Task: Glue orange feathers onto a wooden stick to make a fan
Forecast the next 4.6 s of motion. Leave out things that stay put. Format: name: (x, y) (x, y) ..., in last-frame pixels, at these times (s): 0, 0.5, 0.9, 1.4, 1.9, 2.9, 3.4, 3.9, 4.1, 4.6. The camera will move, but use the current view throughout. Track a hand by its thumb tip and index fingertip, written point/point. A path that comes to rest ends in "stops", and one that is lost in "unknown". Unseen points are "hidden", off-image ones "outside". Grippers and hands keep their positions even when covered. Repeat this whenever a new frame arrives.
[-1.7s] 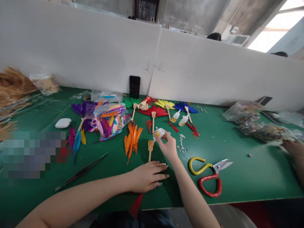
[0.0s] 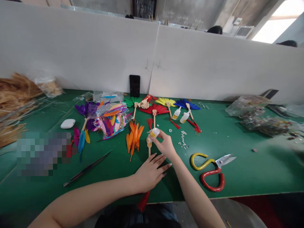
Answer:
left hand: (166, 174)/(171, 165) (166, 174)/(172, 166) (166, 175)/(172, 166) (166, 175)/(171, 166) (166, 175)/(171, 166) (158, 140)/(158, 126) (161, 139)/(163, 128) (159, 140)/(161, 129) stops

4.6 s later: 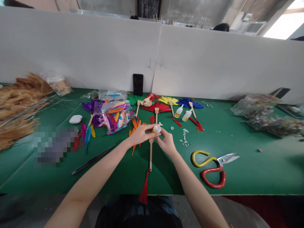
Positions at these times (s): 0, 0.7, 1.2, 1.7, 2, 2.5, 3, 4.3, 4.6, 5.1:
wooden fan stick with red tassel: (151, 154) (151, 154) (151, 151) (151, 147) stops
left hand: (159, 135)/(162, 125) (159, 133)/(162, 122) (167, 173)/(158, 176) (166, 156)/(161, 164) stops

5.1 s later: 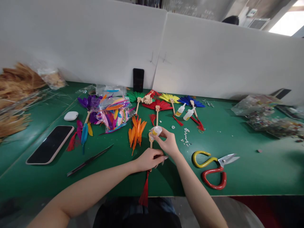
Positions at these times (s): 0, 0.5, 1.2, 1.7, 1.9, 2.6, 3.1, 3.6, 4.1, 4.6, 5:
small white glue bottle with yellow label: (156, 132) (157, 130) (156, 131) (156, 131) (155, 132) (155, 132) (159, 129) (159, 129) (159, 130) (159, 128) (169, 126)
left hand: (167, 158)/(162, 165) (167, 158)/(162, 165) (167, 158)/(161, 165) (167, 158)/(161, 165) (167, 158)/(162, 165) (167, 158)/(161, 165) (162, 136)/(160, 120) (162, 135)/(164, 124) (162, 135)/(164, 125) (163, 135)/(165, 123) (152, 130)/(153, 138)
right hand: (152, 135)/(152, 130) (152, 135)/(152, 129) (152, 135)/(151, 129) (152, 136)/(151, 130) (152, 137)/(151, 130) (154, 135)/(153, 129) (156, 134)/(155, 128) (156, 134)/(154, 128) (156, 134)/(153, 128) (156, 134)/(154, 128) (164, 128)/(164, 123)

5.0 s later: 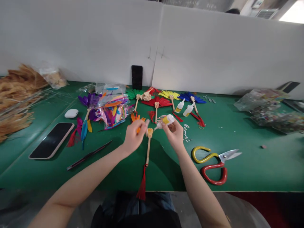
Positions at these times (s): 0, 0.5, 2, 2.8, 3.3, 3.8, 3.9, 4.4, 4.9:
small white glue bottle with yellow label: (167, 121) (157, 125) (159, 124) (156, 126) (157, 125) (154, 126) (155, 126) (155, 124) (160, 122)
left hand: (148, 124)/(150, 133) (166, 171)/(153, 172) stops
right hand: (161, 123)/(161, 118) (152, 128)/(153, 123) (154, 127)/(155, 122) (151, 130)/(152, 124) (152, 129)/(153, 124) (149, 130)/(149, 124) (150, 129)/(150, 123) (151, 127)/(152, 122) (155, 124)/(156, 120)

